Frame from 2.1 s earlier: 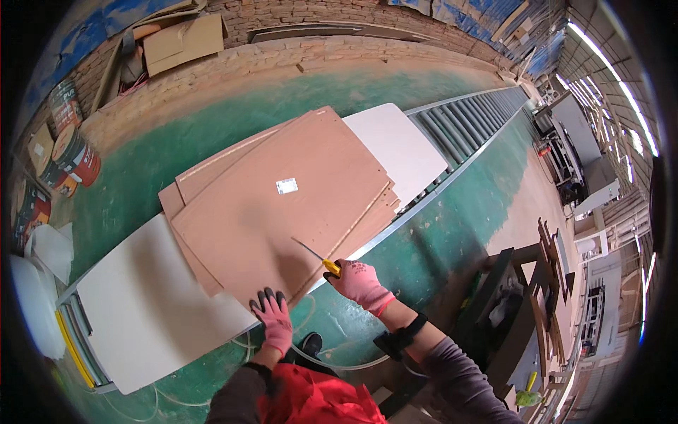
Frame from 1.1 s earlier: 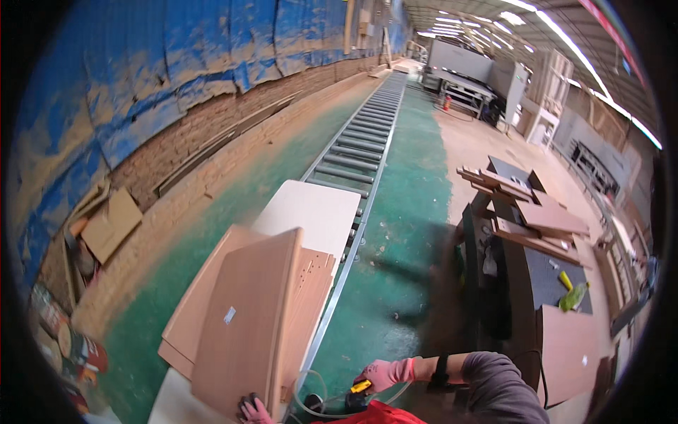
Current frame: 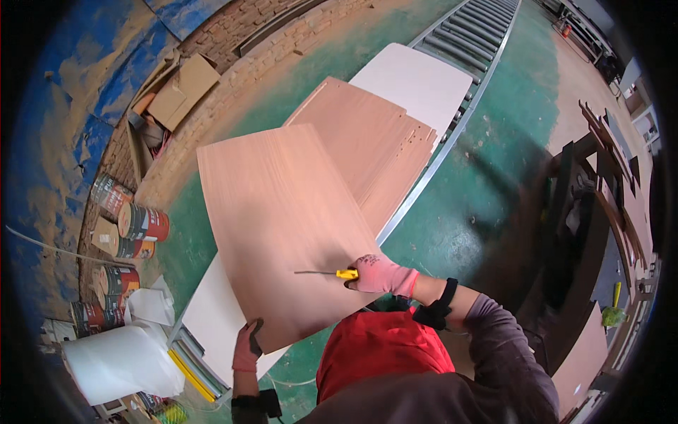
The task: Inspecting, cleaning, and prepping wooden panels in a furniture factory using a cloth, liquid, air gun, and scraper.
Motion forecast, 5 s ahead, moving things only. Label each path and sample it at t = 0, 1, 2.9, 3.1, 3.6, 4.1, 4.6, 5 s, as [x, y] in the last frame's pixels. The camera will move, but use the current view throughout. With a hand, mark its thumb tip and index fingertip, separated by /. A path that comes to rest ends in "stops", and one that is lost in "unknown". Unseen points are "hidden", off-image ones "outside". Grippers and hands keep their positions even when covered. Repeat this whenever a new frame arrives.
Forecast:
yellow air blow gun with hose: [346, 275] [394, 208] outside outside [528, 411] [500, 364] [444, 265] [405, 195]
wooden panel with white label: [284, 238] [311, 242] [558, 401] [558, 382] [577, 383] [580, 368] stops
wooden panel with white label: [350, 138] [350, 138] [350, 138] [350, 138] [350, 138] [350, 138] [350, 138] [315, 168]
left hand: [256, 322]/[261, 315] [277, 321]/[283, 317] [564, 329]/[571, 316] [535, 347]/[539, 334] [555, 355]/[561, 333] [528, 334]/[534, 332] [374, 248]/[364, 238] [338, 241]/[314, 216]
right hand: [352, 278]/[357, 268] [388, 212]/[398, 216] outside outside [524, 409]/[524, 410] [492, 371]/[502, 360] [438, 281]/[442, 283] [399, 208]/[414, 208]

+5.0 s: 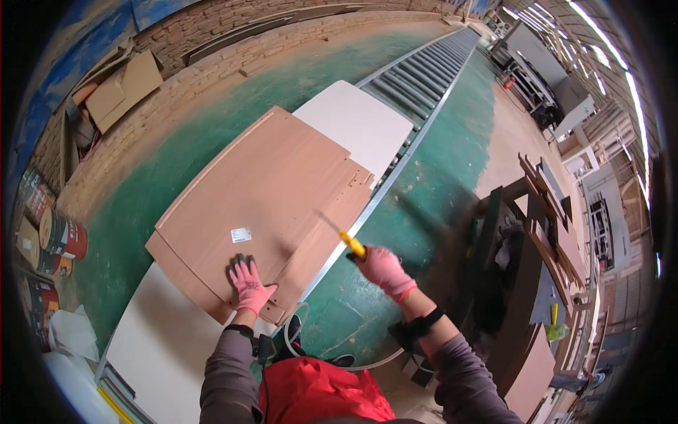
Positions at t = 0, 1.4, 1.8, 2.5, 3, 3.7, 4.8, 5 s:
yellow air blow gun with hose: [354, 246] [401, 275] [390, 325] [334, 292] [340, 272] [322, 250] outside outside
wooden panel with white label: [252, 207] [270, 236] [285, 237] [233, 302] [247, 287] [303, 263] [493, 401] [497, 415]
left hand: [274, 287]/[248, 259] [295, 315]/[282, 300] [281, 330]/[258, 291] [178, 355]/[183, 342] [192, 343]/[196, 330] [213, 317]/[220, 311] [461, 368]/[450, 370] [468, 367]/[455, 370]
right hand: [349, 259]/[362, 258] [399, 292]/[395, 293] [388, 341]/[383, 338] [341, 306]/[351, 306] [337, 281]/[342, 292] [324, 263]/[330, 267] outside outside

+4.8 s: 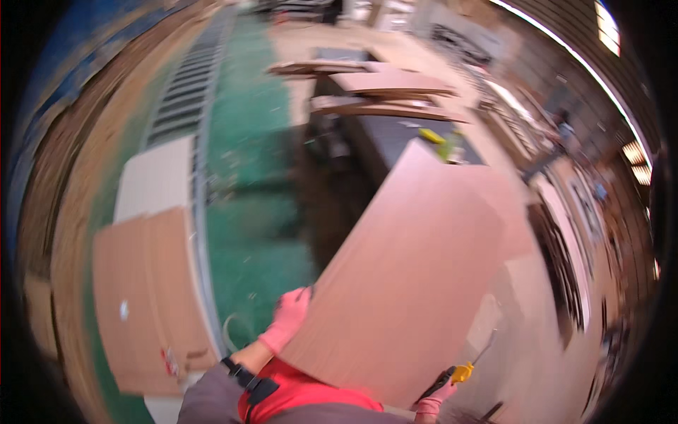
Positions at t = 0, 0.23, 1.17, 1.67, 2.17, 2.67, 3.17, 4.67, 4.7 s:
yellow air blow gun with hose: [462, 373] [457, 383] [461, 295] [449, 319] [353, 289] [229, 316] [191, 262] [251, 339] [242, 333]
wooden panel with white label: [397, 286] [424, 290] [465, 223] [467, 214] [472, 204] stops
wooden panel with red sticker: [136, 305] [136, 305] [136, 305] [136, 305] [136, 305] [136, 305] [123, 305] [119, 308] [116, 306]
left hand: [308, 290]/[308, 298] [336, 276]/[333, 287] [415, 281]/[398, 258] [439, 249]/[409, 229] [233, 323]/[236, 325] [186, 375]/[170, 381] [187, 363]/[167, 354] [193, 376]/[165, 363] [188, 378]/[158, 364]
right hand: [449, 368]/[446, 369] [452, 376]/[445, 382] [465, 294]/[459, 300] [455, 321]/[449, 323] [362, 304]/[366, 299] [214, 331]/[224, 333] [162, 283]/[174, 283] [242, 341]/[249, 336] [232, 335]/[239, 331]

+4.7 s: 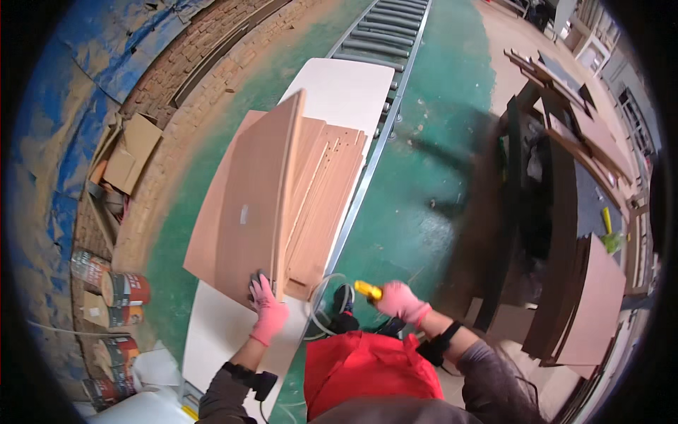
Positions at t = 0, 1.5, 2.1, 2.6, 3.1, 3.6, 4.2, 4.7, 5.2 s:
yellow air blow gun with hose: [368, 290] [315, 255] [405, 231] stops
wooden panel with red sticker: [256, 204] [192, 233] [226, 206] [284, 238] [326, 235] [514, 348] [560, 363] [586, 329] [586, 313]
left hand: [283, 304]/[260, 275] [180, 342]/[173, 316] [248, 343]/[231, 306] [240, 330]/[245, 334] [230, 300]/[242, 289] [358, 313]/[366, 297] [539, 303]/[536, 303] [564, 268]/[559, 264] [561, 274]/[551, 266]
right hand: [373, 297]/[378, 295] [314, 264]/[320, 260] [274, 205]/[266, 213] [320, 255]/[308, 251] [346, 303]/[344, 283] outside/[451, 409] [510, 411]/[508, 405] [560, 381]/[546, 385] [601, 356]/[597, 352]

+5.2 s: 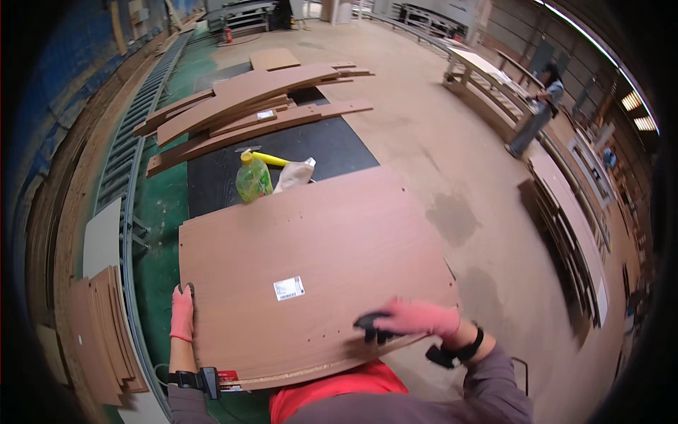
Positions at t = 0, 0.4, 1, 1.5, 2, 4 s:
wooden panel with red sticker: [312, 276] [292, 285] [289, 280] stops
yellow-handled scraper: [263, 157] [264, 158] [298, 129] [292, 187] [234, 359] [264, 368]
left hand: [184, 285]/[181, 283] [187, 289]/[185, 297] [190, 289]/[187, 296] [193, 295]/[180, 286] [214, 363]/[225, 348] [266, 389]/[206, 385]
right hand: [369, 321]/[358, 318] [287, 153]/[288, 153] [300, 137]/[302, 134] [299, 209]/[292, 197] [274, 380]/[245, 371] [285, 378]/[271, 374]

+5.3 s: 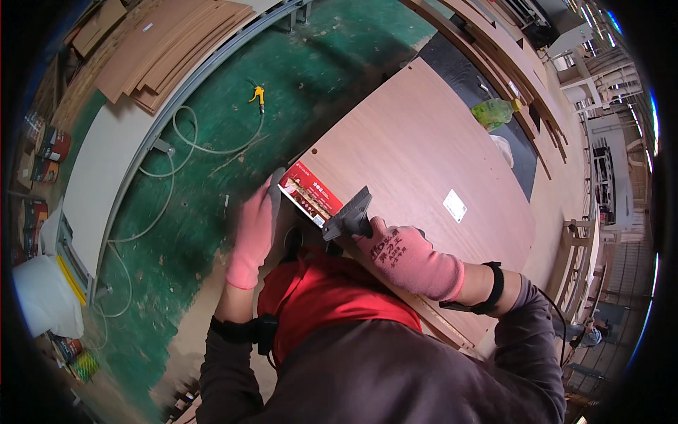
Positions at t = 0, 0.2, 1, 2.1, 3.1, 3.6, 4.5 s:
yellow-handled scraper: [356, 223] [356, 224] [355, 222] [348, 221] [379, 214] stops
left hand: [269, 187]/[277, 173] [270, 185]/[278, 172] [267, 183]/[275, 171] [303, 243]/[305, 219] [306, 230]/[299, 212] [307, 227]/[299, 218] [307, 227]/[297, 219]
right hand: [368, 254]/[359, 237] [363, 254]/[356, 238] [366, 252]/[356, 235] [357, 252]/[348, 236] [384, 251]/[382, 226] [384, 250]/[384, 224] [385, 250]/[387, 223]

